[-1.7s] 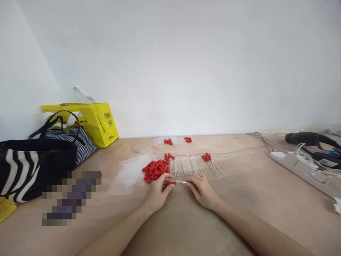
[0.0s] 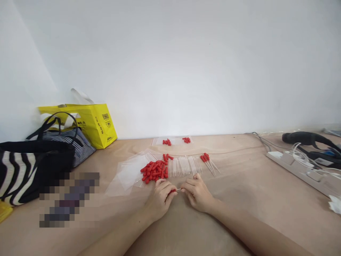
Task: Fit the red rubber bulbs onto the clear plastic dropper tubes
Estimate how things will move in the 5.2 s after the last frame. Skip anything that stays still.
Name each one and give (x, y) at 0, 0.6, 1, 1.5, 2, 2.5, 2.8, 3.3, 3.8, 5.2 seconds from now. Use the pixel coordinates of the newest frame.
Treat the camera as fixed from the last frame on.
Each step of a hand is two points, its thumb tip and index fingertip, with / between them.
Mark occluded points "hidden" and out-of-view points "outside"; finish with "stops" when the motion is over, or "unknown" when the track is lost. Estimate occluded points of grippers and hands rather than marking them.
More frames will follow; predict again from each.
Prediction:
red rubber bulb: (173, 191) (171, 186) (206, 157) hidden hidden hidden hidden hidden hidden hidden
clear dropper tube: (182, 190) (182, 187) (212, 164) hidden hidden hidden hidden hidden hidden hidden
red rubber bulb: hidden hidden hidden hidden hidden hidden (166, 181) (171, 186) (171, 186) (173, 190)
clear dropper tube: hidden hidden hidden hidden hidden hidden (198, 162) (186, 183) (184, 186) (183, 190)
left hand: (176, 191)/(177, 195) (174, 188)/(175, 189) (166, 183)/(166, 174) (163, 178)/(162, 175) (164, 174)/(161, 174) (162, 177)/(161, 179) (164, 184)/(164, 185) (172, 187)/(175, 186) (174, 186)/(176, 186) (176, 190)/(177, 192)
right hand: (185, 188)/(182, 193) (185, 187)/(181, 188) (209, 162)/(208, 162) (209, 163)/(210, 163) (199, 163)/(202, 167) (201, 162)/(202, 167) (199, 163)/(200, 165) (190, 186)/(181, 182) (188, 187)/(180, 185) (186, 189)/(180, 191)

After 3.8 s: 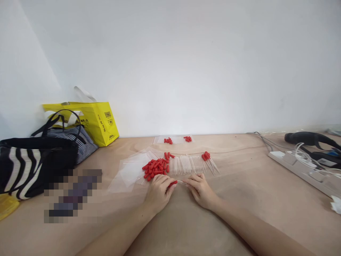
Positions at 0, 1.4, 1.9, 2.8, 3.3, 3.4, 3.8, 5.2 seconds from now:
red rubber bulb: (172, 184) (174, 188) (174, 186) (207, 156) hidden hidden hidden hidden
red rubber bulb: hidden hidden hidden hidden (164, 175) (170, 178) (173, 184) (171, 184)
left hand: (175, 184)/(177, 184) (177, 188)/(178, 190) (176, 187)/(178, 189) (166, 177)/(165, 175) (168, 176)/(170, 176) (169, 178)/(172, 178) (176, 190)/(175, 182) (174, 184)/(175, 185)
right hand: (189, 185)/(180, 183) (187, 187)/(181, 189) (185, 187)/(180, 188) (210, 163)/(209, 164) (204, 162)/(206, 165) (204, 162)/(206, 166) (203, 161)/(205, 166) (188, 185)/(183, 186)

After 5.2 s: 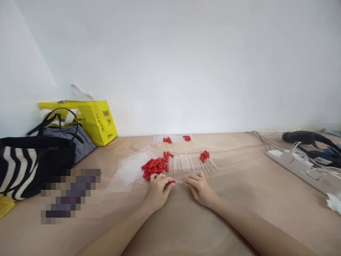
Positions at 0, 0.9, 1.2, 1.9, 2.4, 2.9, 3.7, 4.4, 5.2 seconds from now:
red rubber bulb: (170, 183) (172, 186) (172, 185) (175, 179) (205, 157) hidden hidden hidden hidden
clear dropper tube: (183, 183) (183, 185) (182, 185) (186, 180) (210, 165) hidden hidden hidden hidden
red rubber bulb: hidden hidden hidden hidden hidden hidden (167, 178) (168, 180) (170, 186)
clear dropper tube: hidden hidden hidden hidden hidden hidden (198, 166) (182, 178) (181, 184)
left hand: (174, 183)/(175, 184) (175, 187)/(176, 189) (176, 186)/(177, 188) (175, 186)/(174, 175) (167, 180)/(168, 172) (162, 171)/(161, 169) (170, 178)/(169, 177) (172, 181)/(174, 176) (174, 185)/(173, 187)
right hand: (188, 183)/(182, 185) (190, 187)/(183, 189) (186, 185)/(181, 188) (190, 178)/(186, 180) (211, 163)/(210, 163) (203, 164)/(206, 167) (199, 168)/(197, 169) (192, 181)/(181, 177) (194, 185)/(180, 181)

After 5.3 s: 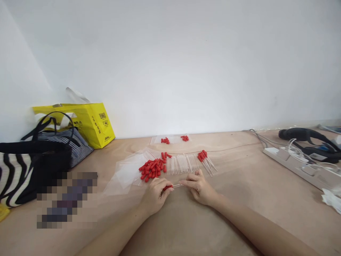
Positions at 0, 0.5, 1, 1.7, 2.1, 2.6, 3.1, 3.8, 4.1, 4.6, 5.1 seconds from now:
red rubber bulb: (168, 188) (168, 187) (167, 183) (170, 183) (212, 152) (208, 155) (208, 154) hidden hidden hidden hidden
clear dropper tube: (179, 186) (179, 186) (178, 182) (181, 183) (216, 161) (215, 164) hidden hidden hidden hidden hidden
left hand: (173, 188)/(172, 191) (173, 188)/(172, 191) (173, 185)/(172, 184) (173, 184)/(172, 179) (164, 179)/(165, 172) (163, 179)/(165, 175) (160, 171)/(160, 168) (160, 169)/(156, 171) (165, 172)/(164, 170) (165, 170)/(166, 170) (170, 189)/(173, 183)
right hand: (192, 186)/(178, 183) (189, 188)/(176, 185) (183, 183)/(176, 183) (185, 182)/(182, 184) (214, 161)/(214, 164) (214, 163)/(214, 166) (200, 162)/(201, 166) (198, 161)/(198, 162) (198, 165)/(199, 167) (197, 176)/(196, 179) (196, 177)/(192, 178)

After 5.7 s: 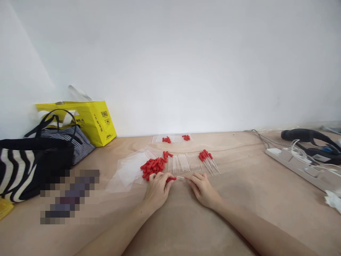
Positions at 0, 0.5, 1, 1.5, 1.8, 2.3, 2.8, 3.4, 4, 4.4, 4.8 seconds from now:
red rubber bulb: (172, 179) (172, 183) (173, 186) (173, 186) (173, 186) (173, 183) (211, 152) (209, 155) hidden hidden hidden
clear dropper tube: (184, 178) (184, 183) (183, 185) (183, 186) (184, 185) (184, 183) (218, 159) (215, 163) hidden hidden hidden
left hand: (172, 180)/(173, 180) (174, 182)/(176, 184) (177, 186)/(177, 189) (177, 187)/(177, 190) (179, 188)/(178, 188) (176, 185)/(176, 186) (167, 180)/(169, 173) (163, 176)/(163, 172) (162, 174)/(157, 172) (161, 174)/(157, 175) (158, 174)/(156, 175)
right hand: (192, 182)/(183, 178) (189, 185)/(181, 183) (189, 186)/(182, 188) (186, 185)/(182, 189) (186, 184)/(183, 187) (186, 186)/(182, 186) (217, 159)/(215, 161) (214, 161)/(214, 161) (201, 162)/(202, 164) (202, 163)/(199, 159) (198, 166)/(197, 168)

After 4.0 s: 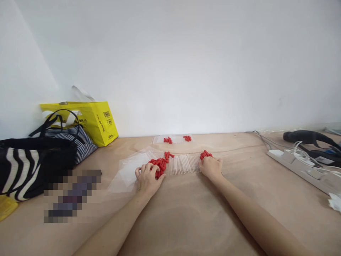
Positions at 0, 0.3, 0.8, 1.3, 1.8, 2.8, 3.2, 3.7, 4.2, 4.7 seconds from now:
red rubber bulb: hidden hidden hidden (173, 180) (172, 179) (173, 188) (173, 191) (174, 188) (174, 186) (209, 155)
clear dropper tube: hidden hidden (198, 164) (186, 180) (184, 179) (184, 186) (183, 189) (184, 186) (185, 186) (215, 162)
left hand: (163, 174)/(159, 172) (162, 174)/(158, 175) (159, 174)/(157, 175) (171, 180)/(176, 180) (173, 181)/(175, 181) (177, 188)/(177, 191) (179, 189)/(178, 193) (179, 190)/(178, 188) (177, 187)/(178, 190) (169, 182)/(170, 175)
right hand: (202, 162)/(204, 165) (203, 164)/(201, 160) (199, 166)/(198, 169) (191, 183)/(182, 180) (192, 183)/(182, 178) (196, 187)/(183, 186) (190, 189)/(184, 192) (188, 186)/(184, 188) (187, 186)/(183, 189) (211, 161)/(209, 160)

